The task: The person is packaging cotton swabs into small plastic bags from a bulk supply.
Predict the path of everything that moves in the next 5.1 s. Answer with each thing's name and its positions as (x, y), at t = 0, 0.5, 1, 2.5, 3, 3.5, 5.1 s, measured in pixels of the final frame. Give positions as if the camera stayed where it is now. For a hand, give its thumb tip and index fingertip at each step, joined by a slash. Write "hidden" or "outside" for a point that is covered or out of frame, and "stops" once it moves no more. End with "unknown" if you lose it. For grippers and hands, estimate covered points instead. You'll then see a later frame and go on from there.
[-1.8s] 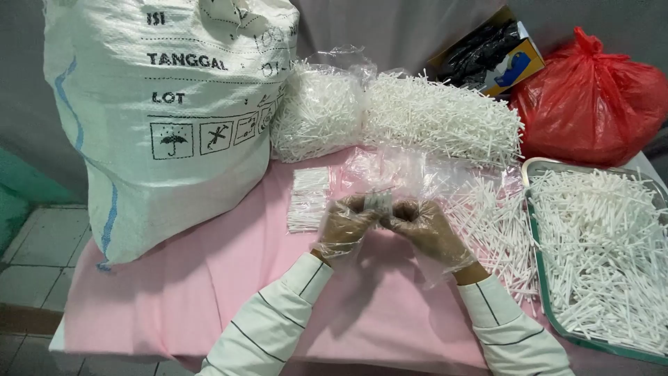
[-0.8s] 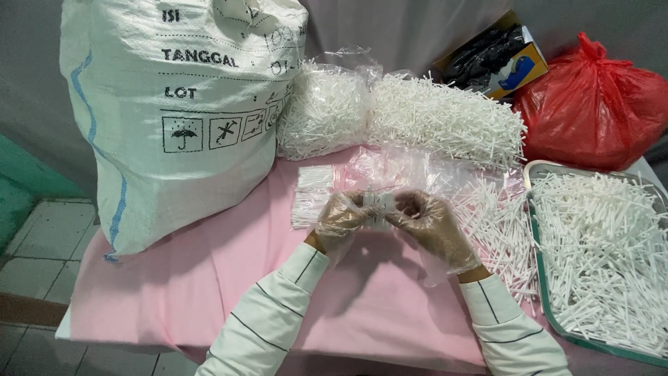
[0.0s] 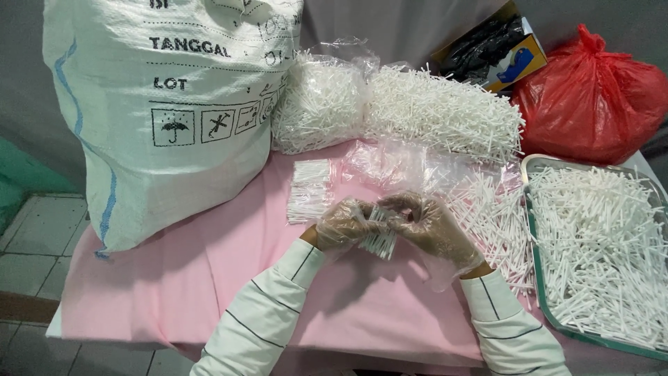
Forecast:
small clear bag of cotton swabs: (379, 235) (375, 229) (376, 223) (315, 187) (318, 188) stops
left hand: (377, 218)/(393, 218) (377, 217)/(388, 221) (385, 204)/(392, 207) (310, 187)/(303, 175) (289, 198)/(289, 185) (310, 187)/(294, 184) (369, 241)/(396, 226)
right hand: (419, 256)/(441, 241) (396, 226)/(395, 214) (396, 209)/(384, 195) (330, 201)/(338, 195) (340, 207)/(340, 207) (343, 200)/(344, 197) (440, 257)/(438, 247)

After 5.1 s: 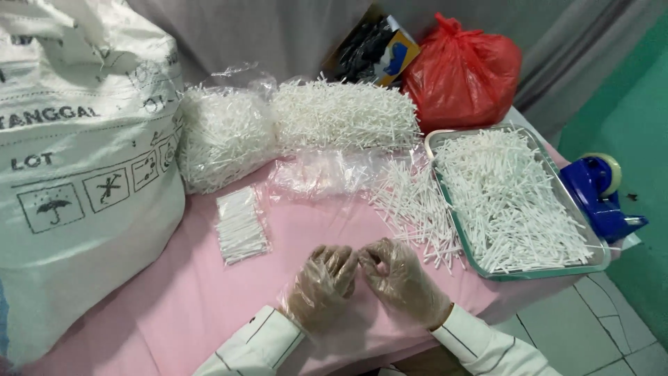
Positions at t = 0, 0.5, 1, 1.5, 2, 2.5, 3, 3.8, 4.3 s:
bundle of white cotton swabs: hidden hidden (422, 183) (418, 178) (422, 175) (415, 175) (412, 171) (411, 168) (407, 173)
left hand: (296, 253)/(315, 232) (383, 226)/(381, 211) (357, 232)/(359, 213) (326, 239)/(342, 218) (335, 219)/(349, 219) (329, 219)/(347, 214) (329, 224)/(342, 211) (319, 234)/(338, 222) (361, 222)/(369, 218)
right hand: (367, 247)/(363, 238) (396, 203)/(429, 193) (438, 197)/(428, 185) (448, 190)/(431, 181) (437, 182)/(434, 182) (423, 215)/(419, 198) (396, 194)/(412, 195) (410, 182)/(424, 182) (401, 187)/(414, 190)

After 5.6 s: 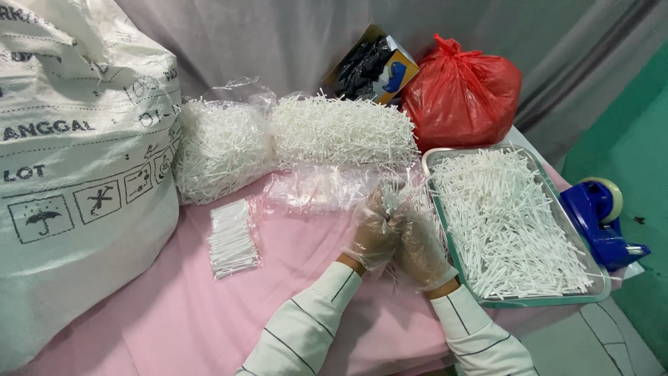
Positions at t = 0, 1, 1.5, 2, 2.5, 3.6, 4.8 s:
bundle of white cotton swabs: (388, 202) (374, 201) (377, 202) (388, 216) (391, 216) (396, 210) (380, 205)
left hand: (397, 217)/(392, 217) (393, 195)/(376, 202) (397, 217)/(385, 223) (395, 240)/(390, 233) (409, 230)/(387, 218) (360, 206)/(347, 215) (387, 199)/(389, 212)
right hand: (414, 226)/(402, 219) (401, 212)/(401, 204) (420, 199)/(399, 210) (382, 186)/(374, 185) (407, 195)/(415, 185) (415, 200)/(411, 203) (389, 199)/(393, 209)

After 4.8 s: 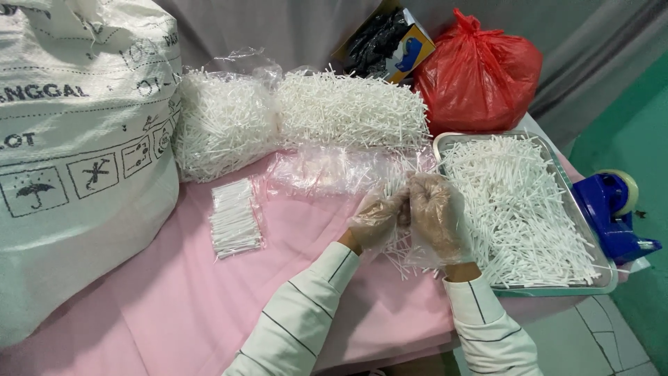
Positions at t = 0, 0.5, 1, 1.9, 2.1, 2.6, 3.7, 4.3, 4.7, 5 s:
bundle of white cotton swabs: (395, 188) (395, 193) (388, 211) (349, 198) (354, 208) (348, 232) (350, 218) (335, 215) (338, 229) (327, 220)
left hand: (400, 182)/(401, 196) (422, 190)/(410, 204) (410, 208)/(417, 199) (360, 192)/(367, 204) (358, 217)/(361, 211) (351, 203)/(358, 232) (364, 217)/(370, 210) (342, 207)/(347, 199) (350, 208)/(351, 210) (340, 214)/(346, 223)
right hand: (408, 181)/(411, 192) (444, 247)/(425, 208) (447, 169)/(412, 160) (372, 241)/(373, 225) (374, 208)/(372, 197) (332, 214)/(340, 233) (357, 202)/(354, 200) (354, 240)/(372, 198) (376, 257)/(354, 207) (336, 249)/(336, 184)

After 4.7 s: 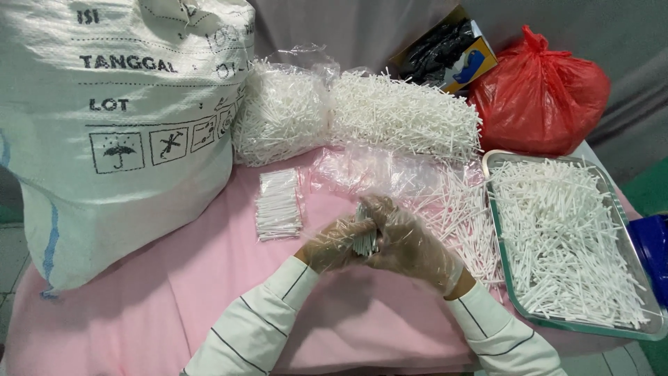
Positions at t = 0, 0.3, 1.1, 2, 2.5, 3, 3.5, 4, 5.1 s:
bundle of white cotton swabs: (364, 230) (358, 219) (348, 206) (355, 205) (345, 195) (337, 188) (354, 199) (357, 200) (364, 203)
single white cotton swab: hidden hidden hidden hidden (371, 205) (368, 242) (375, 236) stops
left hand: (376, 212)/(377, 214) (372, 215)/(376, 225) (362, 205)/(366, 207) (361, 211)/(359, 202) (349, 221)/(340, 197) (345, 217)/(327, 188) (366, 203)/(370, 207) (365, 211)/(372, 217) (376, 219)/(378, 218)
right hand: (405, 261)/(389, 210) (370, 247)/(378, 184) (399, 237)/(402, 243) (370, 197)/(372, 208) (375, 201)/(376, 208) (366, 233)/(367, 235) (378, 199)/(377, 204) (365, 195)/(368, 206) (383, 193)/(389, 207)

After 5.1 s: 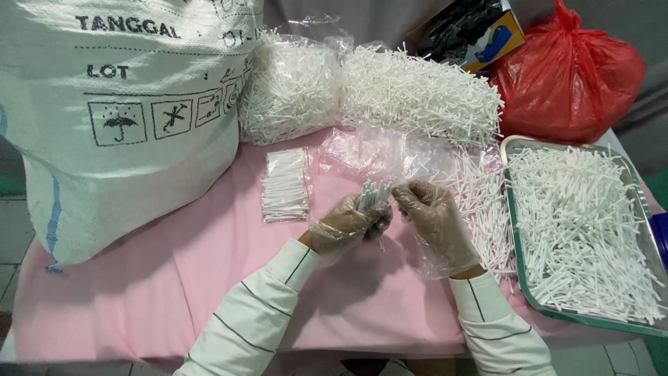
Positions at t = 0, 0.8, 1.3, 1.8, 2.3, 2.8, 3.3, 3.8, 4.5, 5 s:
bundle of white cotton swabs: (373, 198) (363, 196) (367, 187) (382, 202) (338, 170) (340, 172) (372, 199) (377, 206) (351, 182) (361, 186)
single white cotton swab: hidden hidden hidden (401, 201) (395, 232) stops
single white cotton swab: hidden hidden hidden hidden hidden hidden hidden (398, 197) (395, 235) (395, 235)
left hand: (385, 216)/(387, 215) (342, 204)/(340, 208) (333, 229)/(330, 237) (387, 225)/(401, 225) (366, 197)/(357, 181) (321, 175)/(357, 182) (387, 202)/(391, 214) (369, 229)/(390, 221) (327, 189)/(371, 190) (351, 186)/(378, 199)
right hand: (395, 192)/(401, 207) (382, 201)/(388, 200) (386, 211)/(389, 213) (403, 193)/(404, 206) (389, 225)/(392, 234) (392, 229)/(398, 249) (409, 197)/(411, 214) (403, 190)/(404, 203) (395, 230)/(402, 246) (392, 217)/(398, 233)

